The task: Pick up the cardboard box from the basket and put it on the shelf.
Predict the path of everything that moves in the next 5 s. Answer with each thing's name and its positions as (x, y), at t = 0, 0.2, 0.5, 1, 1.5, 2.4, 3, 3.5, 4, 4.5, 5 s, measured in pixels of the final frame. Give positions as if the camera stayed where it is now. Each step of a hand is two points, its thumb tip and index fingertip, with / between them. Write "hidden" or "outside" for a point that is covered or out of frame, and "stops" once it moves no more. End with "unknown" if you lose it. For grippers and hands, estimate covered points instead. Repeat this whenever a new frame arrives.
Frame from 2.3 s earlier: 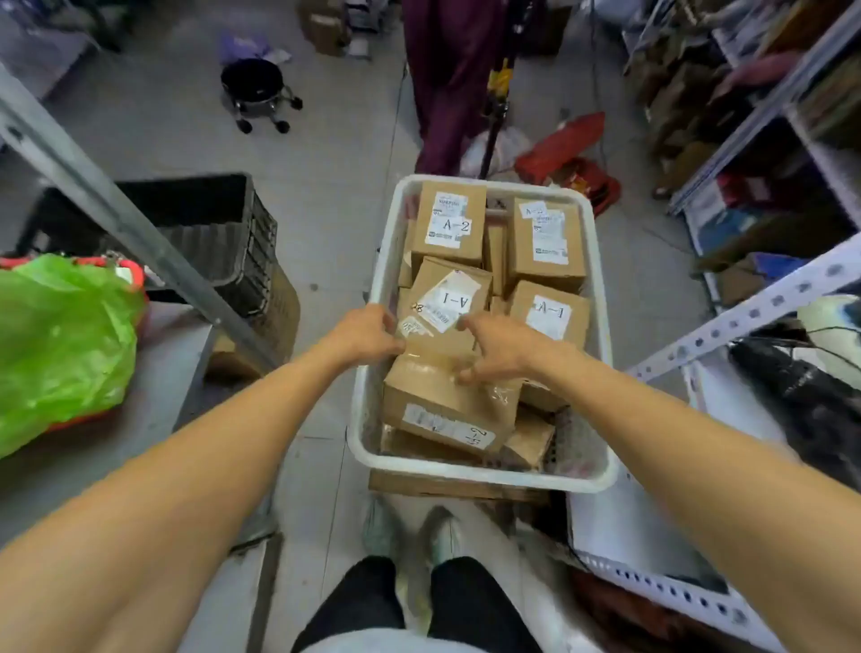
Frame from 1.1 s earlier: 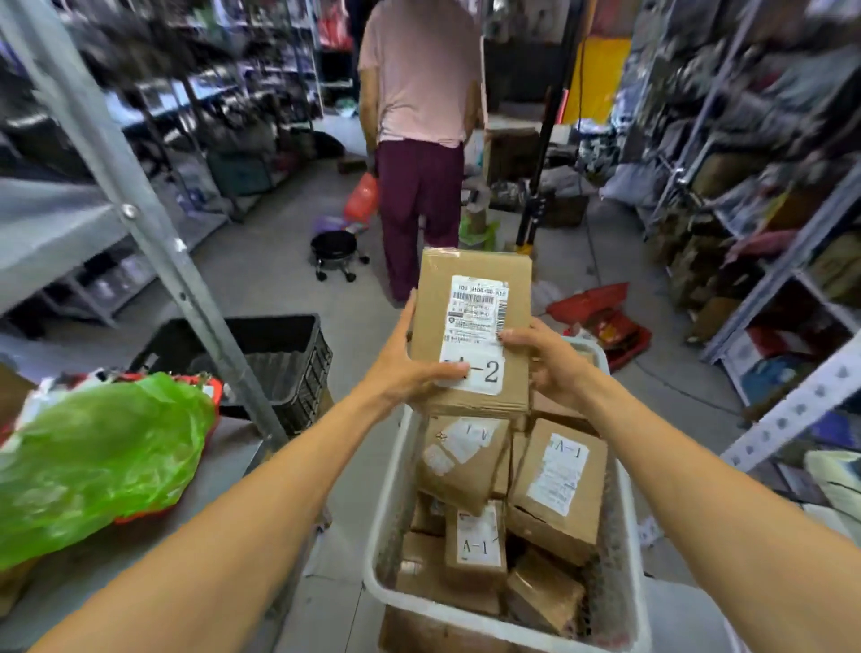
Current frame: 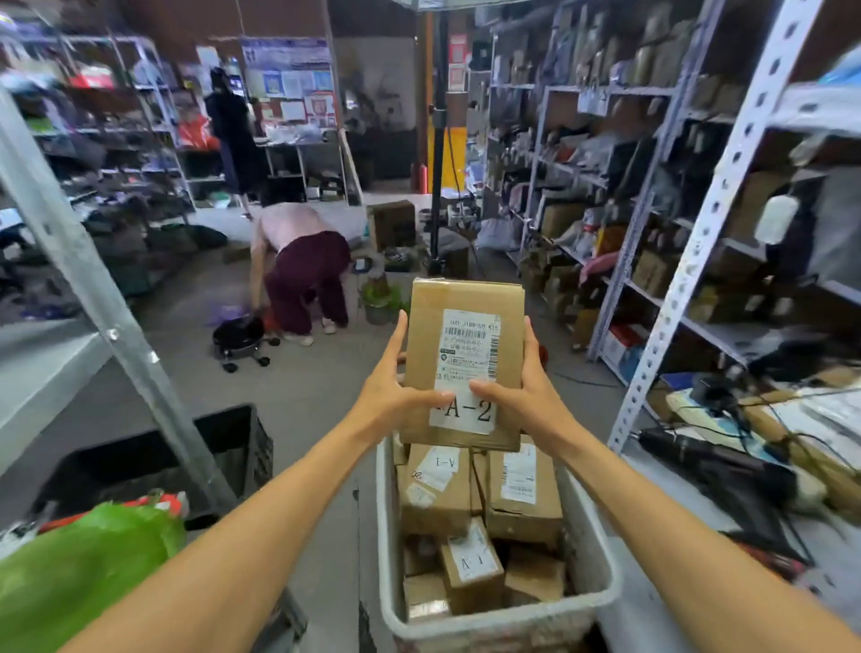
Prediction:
cardboard box labeled A-2: (464, 364) (536, 403) (691, 522) outside hidden hidden hidden hidden hidden hidden hidden
left hand: (457, 397)/(405, 311) (523, 442)/(477, 338) (692, 583)/(605, 409) outside unknown
right hand: (472, 388)/(524, 318) (543, 439)/(602, 355) (706, 577)/(797, 452) outside unknown

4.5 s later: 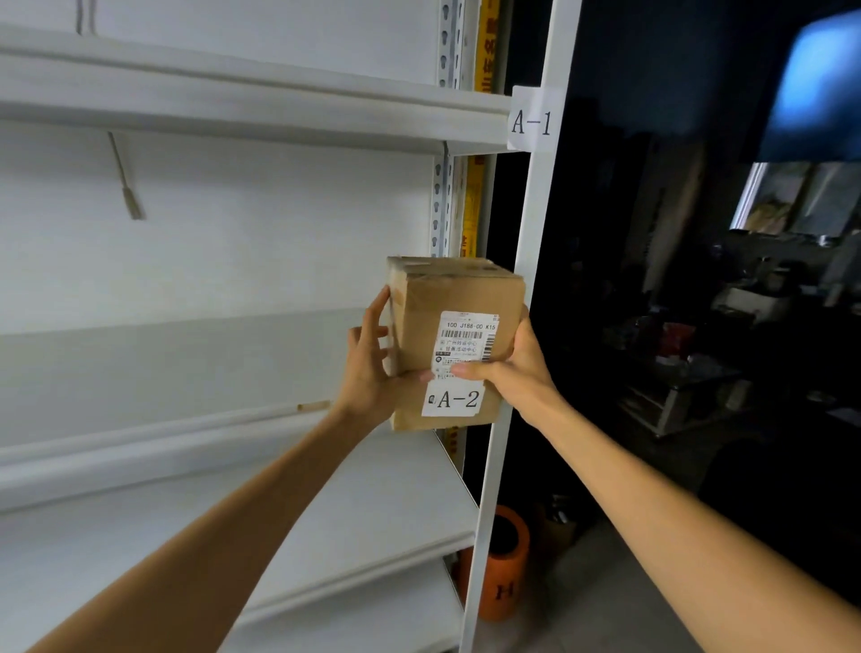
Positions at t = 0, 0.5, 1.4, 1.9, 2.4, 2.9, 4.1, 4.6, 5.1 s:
cardboard box labeled A-2: (452, 345) (451, 495) (423, 472) (429, 476) stops
left hand: (441, 371)/(391, 295) (433, 508)/(398, 447) (406, 513)/(385, 463) (307, 571)/(300, 529) unknown
right hand: (452, 377)/(490, 312) (456, 515)/(484, 442) (439, 495)/(450, 469) (367, 554)/(383, 534) unknown

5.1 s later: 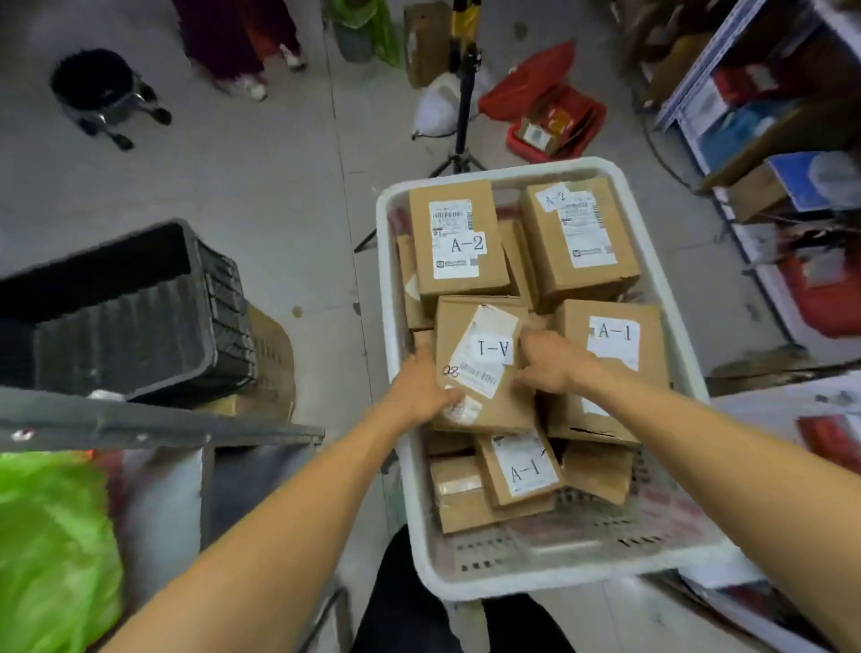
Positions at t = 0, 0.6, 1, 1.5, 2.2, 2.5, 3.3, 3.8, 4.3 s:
A-1 cardboard box with slanted label: (482, 364) (483, 365) (497, 376) (625, 467) outside outside hidden hidden hidden
left hand: (465, 397)/(444, 355) (474, 392)/(433, 326) (492, 417)/(458, 336) (604, 557)/(544, 355) outside outside unknown
right hand: (510, 372)/(514, 340) (485, 396)/(518, 353) (505, 411)/(539, 353) (627, 555)/(714, 403) outside outside unknown

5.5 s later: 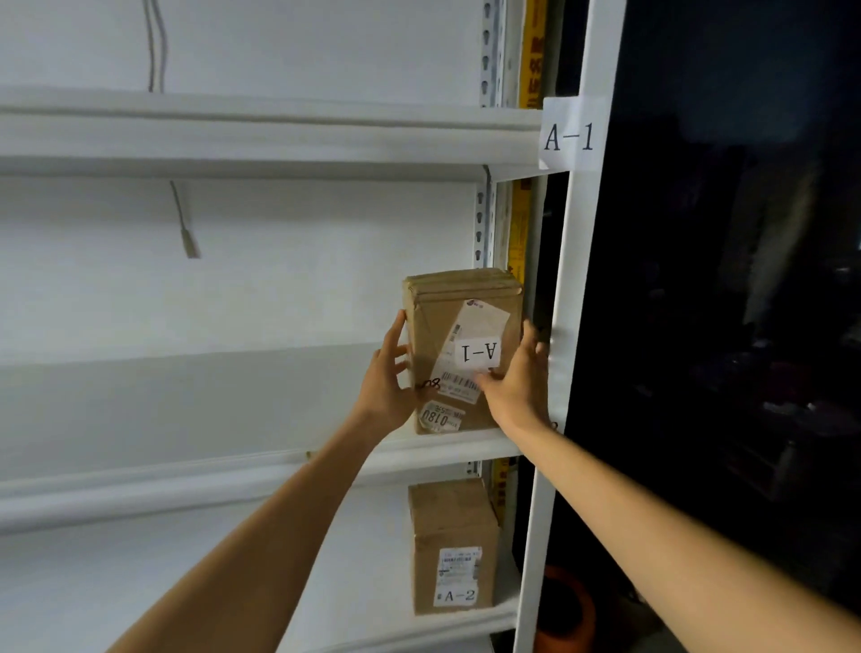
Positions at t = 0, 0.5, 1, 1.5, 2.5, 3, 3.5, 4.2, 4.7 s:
left hand: (434, 393)/(403, 313) (136, 524)/(157, 474) unknown
right hand: (482, 369)/(530, 318) (219, 478)/(252, 413) unknown

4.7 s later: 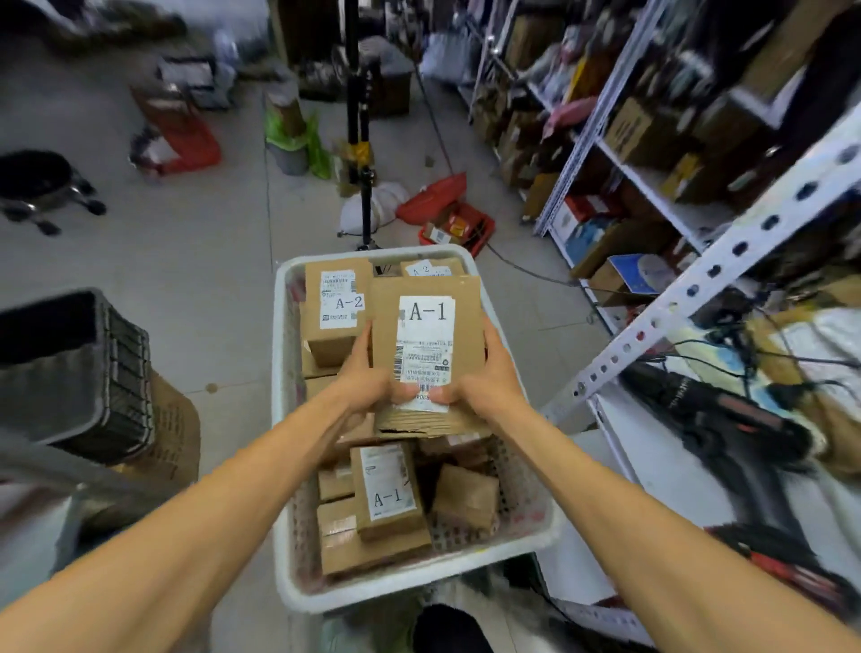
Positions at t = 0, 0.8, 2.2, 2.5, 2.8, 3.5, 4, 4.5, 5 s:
A-1 cardboard box with crumpled edge: (428, 354) (572, 509) hidden hidden hidden hidden hidden hidden hidden
left hand: (414, 397)/(390, 323) (509, 576)/(456, 310) unknown
right hand: (431, 399)/(460, 321) (542, 607)/(763, 385) unknown

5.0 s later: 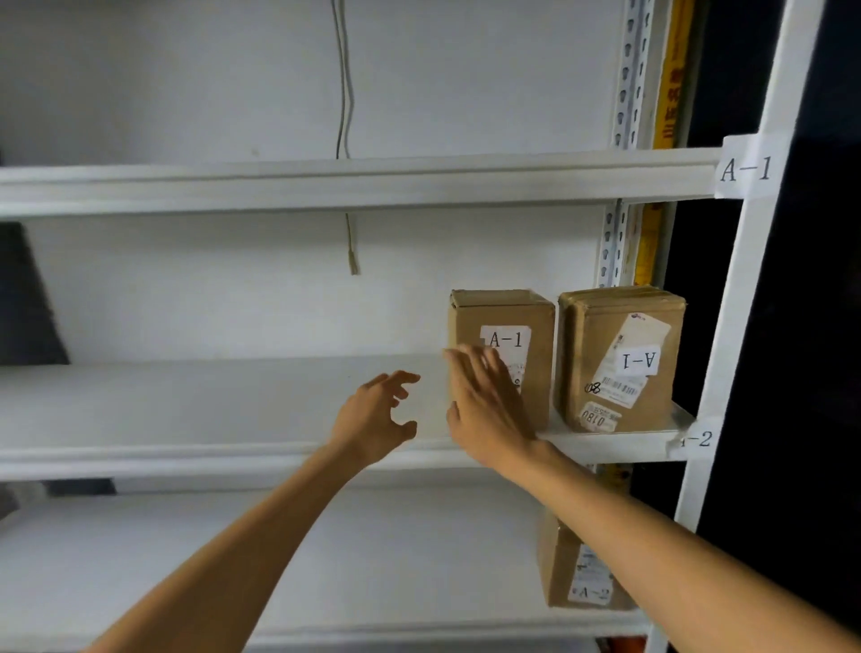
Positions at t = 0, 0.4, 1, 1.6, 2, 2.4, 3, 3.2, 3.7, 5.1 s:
left hand: (417, 422)/(419, 375) (141, 601)/(142, 557) unknown
right hand: (453, 403)/(447, 346) (205, 582)/(200, 525) unknown

